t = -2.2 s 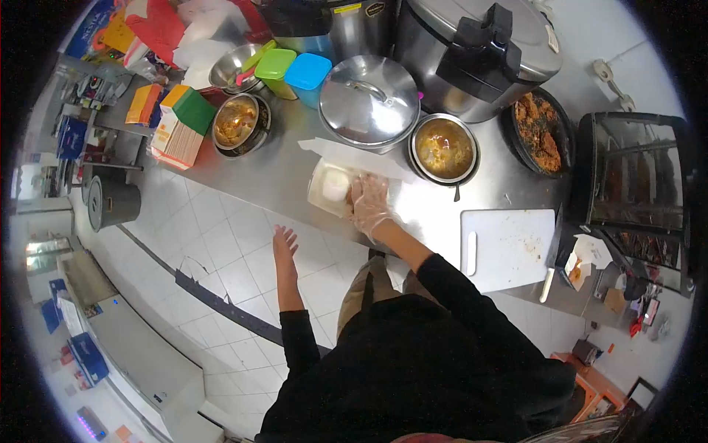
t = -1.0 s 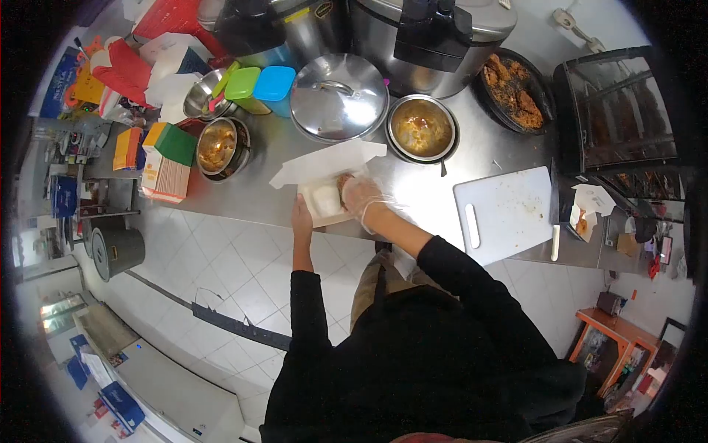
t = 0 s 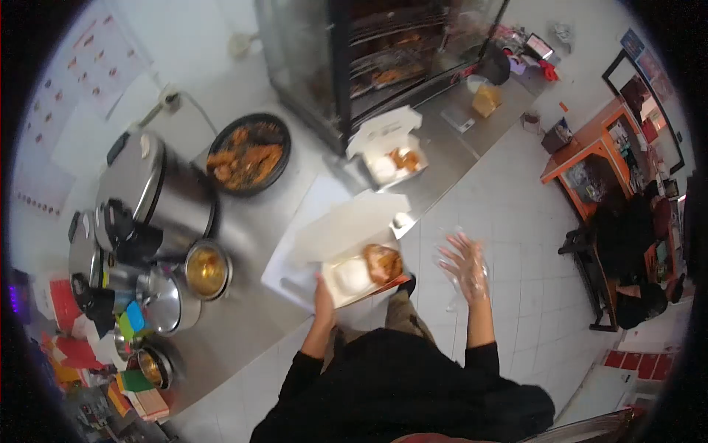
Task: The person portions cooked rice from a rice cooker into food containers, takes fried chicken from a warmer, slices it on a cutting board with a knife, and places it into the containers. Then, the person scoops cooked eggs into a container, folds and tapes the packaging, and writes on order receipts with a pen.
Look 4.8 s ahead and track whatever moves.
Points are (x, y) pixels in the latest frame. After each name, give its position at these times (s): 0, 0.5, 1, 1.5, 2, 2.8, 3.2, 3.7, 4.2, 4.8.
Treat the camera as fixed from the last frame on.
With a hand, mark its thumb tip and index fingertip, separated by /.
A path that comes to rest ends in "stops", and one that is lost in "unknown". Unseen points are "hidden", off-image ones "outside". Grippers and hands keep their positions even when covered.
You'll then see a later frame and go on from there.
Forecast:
white meal box with rice and a whole chicken piece: (358, 266) (452, 154) (453, 140) stops
whole fried chicken piece: (383, 262) (462, 152) (459, 137) stops
white cutting board: (304, 244) (304, 244) (322, 238) (321, 247) (268, 225) (227, 198) (247, 150) (259, 158) stops
white-handled kitchen knife: (374, 202) (374, 202) (363, 192) (360, 190) (287, 247) (278, 163) (291, 167) hidden hidden hidden
left hand: (317, 275)/(333, 270) (442, 156)/(441, 164) (331, 284)/(315, 290) (300, 295)/(307, 299) (234, 310)/(255, 305) (215, 263)/(225, 255) (247, 183)/(251, 178) (337, 147)/(288, 136) (288, 110)/(282, 106) (318, 95)/(299, 95)
right hand: (479, 248)/(458, 237) (538, 217)/(521, 215) (402, 217)/(399, 208) (388, 206)/(381, 198) (352, 246)/(329, 230) (296, 165)/(293, 149) (370, 175)/(363, 165) (336, 132)/(320, 142) (441, 58)/(436, 52) (436, 34)/(437, 37)

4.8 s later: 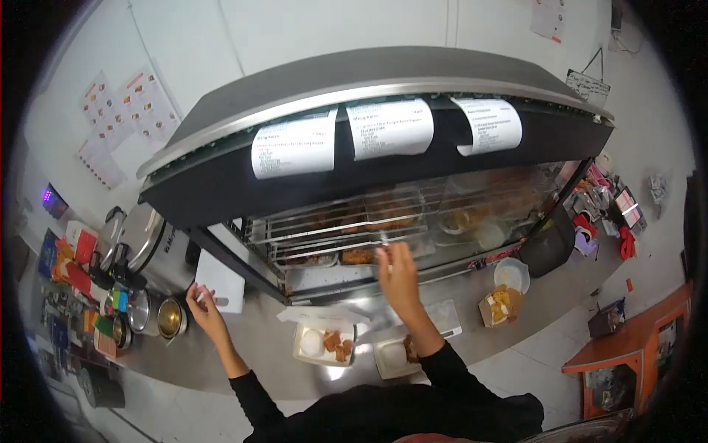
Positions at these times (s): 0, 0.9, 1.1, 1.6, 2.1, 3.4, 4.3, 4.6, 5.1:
sliding glass warmer door: (459, 216) (339, 224) (339, 224) (339, 224) (339, 224) hidden hidden hidden hidden
printed order receipt: (391, 128) (391, 128) (388, 164) (427, 354) (599, 319) (623, 184) (606, 191) (602, 208) (599, 230)
brown kraft takeaway box: (500, 306) (500, 306) (500, 306) (500, 306) (495, 302) hidden (583, 267) stops
small sauce sachet: hidden hidden hidden hidden hidden hidden (584, 187) (601, 177) (581, 268)
left hand: (207, 290)/(198, 283) (233, 316)/(222, 302) (282, 316)/(274, 296) (431, 356)/(416, 327) (597, 343)/(603, 302) (629, 195)/(621, 176) (613, 194)/(603, 184) (610, 208)/(602, 200) (607, 229)/(598, 222)
right hand: (382, 251)/(388, 252) (390, 174)/(435, 159) (405, 186)/(449, 159) (501, 322)/(511, 318) (521, 328)/(521, 324) (612, 196)/(608, 200) (592, 181)/(591, 181) (606, 172)/(604, 172) (600, 255)/(594, 247)

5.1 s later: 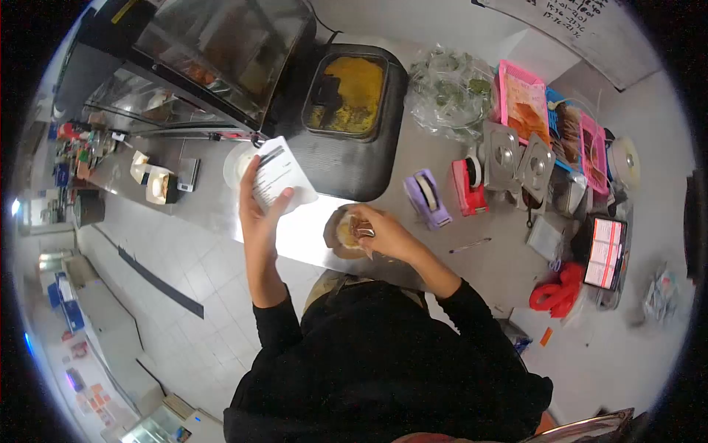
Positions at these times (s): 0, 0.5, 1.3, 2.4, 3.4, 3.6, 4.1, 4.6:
printed order receipt: (282, 177) (250, 170) (272, 150) (291, 199) (265, 4) (268, 138) (334, 159) (321, 152)
small sauce sachet: (363, 230) (355, 218) (354, 232) (352, 238) hidden hidden hidden hidden
clear packet of green garnish: hidden hidden hidden (477, 99) (350, 233) stops
black mesh food cover: (343, 120) (343, 120) (343, 120) (342, 122) outside (354, 18) stops
black serving scoop: (327, 94) (327, 94) (327, 94) (327, 94) (329, 103) (337, 105) (331, 84) (328, 128)
left hand: (292, 192)/(261, 158) (259, 190)/(243, 148) (280, 164)/(264, 132) (270, 176)/(293, 180) outside/(265, 2) (288, 104)/(282, 122) (325, 137)/(330, 149) (317, 132)/(320, 141)
right hand: (362, 239)/(354, 214) (347, 219)/(346, 202) (351, 212)/(350, 199) (461, 97)/(468, 95) (331, 112)/(337, 94) (323, 121)/(331, 95) (327, 93)/(329, 74) (324, 123)/(330, 123)

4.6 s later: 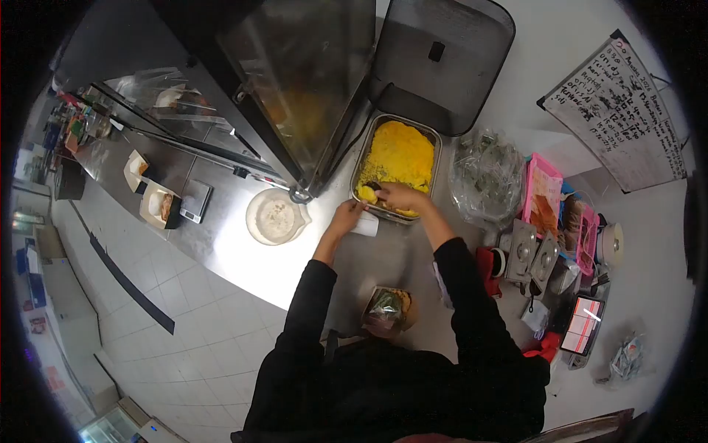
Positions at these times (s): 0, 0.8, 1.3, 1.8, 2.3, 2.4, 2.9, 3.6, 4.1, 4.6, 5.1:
printed order receipt: (365, 224) (359, 293) (354, 337) (345, 345) (370, 343) (383, 353) (439, 355) (444, 325) stops
black serving scoop: (371, 194) (411, 317) (412, 315) (396, 174) stops
portion of scrambled egg: (367, 194) (408, 310) (399, 320) stops
purple ballpoint pen: (478, 320) (478, 320) (478, 320) (478, 320) (478, 320) (478, 320) (478, 320) (477, 343) (453, 343) stops
left hand: (366, 202)/(364, 209) (381, 328)/(381, 319) (378, 316)/(375, 310) (373, 321)/(368, 312) (395, 327)/(395, 324) (411, 338)/(410, 334) (439, 349)/(440, 337) (439, 339)/(440, 322) (439, 338)/(441, 317) stops
right hand: (375, 194)/(378, 193) (420, 331)/(418, 322) (412, 339)/(424, 323) (448, 333)/(460, 312) outside outside (506, 345)/(507, 338) (480, 337)/(473, 329) (440, 335)/(445, 334) stops

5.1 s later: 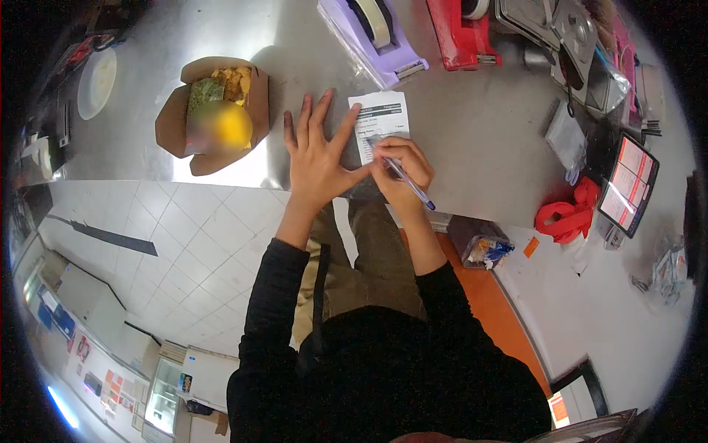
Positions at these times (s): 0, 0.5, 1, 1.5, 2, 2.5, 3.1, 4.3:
brown kraft takeaway box: (216, 115) (216, 115) (216, 115) (216, 115) (210, 123) (214, 130) (209, 121) (217, 115)
clear packet of green garnish: (204, 110) (204, 110) (204, 110) (204, 110) (204, 110) (204, 110) (198, 124) hidden
purple ballpoint pen: (405, 177) (421, 170) (385, 146) (375, 150) stops
left hand: (376, 162)/(361, 108) (381, 175)/(360, 108) (361, 181)/(328, 122) (226, 223)/(189, 193) (201, 158)/(166, 93) (194, 191)/(172, 104) (196, 137)/(169, 79) (207, 136)/(195, 76)
right hand: (379, 157)/(387, 153) (392, 156)/(396, 153) (402, 144)/(395, 116) (271, 176)/(286, 87) (252, 173)/(207, 114) (250, 170)/(233, 117) (245, 170)/(219, 113) (224, 105)/(235, 74)

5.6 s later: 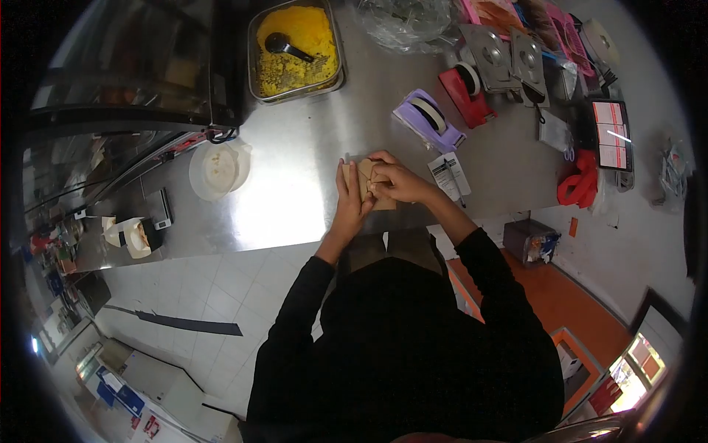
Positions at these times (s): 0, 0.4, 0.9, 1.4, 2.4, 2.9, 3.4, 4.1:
printed order receipt: (449, 177) (449, 177) (449, 177) (449, 177) (393, 165) (389, 172) stops
brown kraft takeaway box: (371, 185) (369, 185) (369, 184) (374, 182) (394, 180) stops
left hand: (373, 194)/(353, 161) (370, 193)/(357, 163) (366, 189)/(362, 162) (375, 203)/(363, 162) (405, 202)/(393, 184) stops
right hand: (375, 190)/(374, 180) (372, 189)/(372, 176) (372, 187)/(375, 174) (402, 173)/(406, 162) (414, 188)/(414, 180) (460, 143)/(457, 142) (434, 181)/(436, 182) (449, 158)/(448, 163)

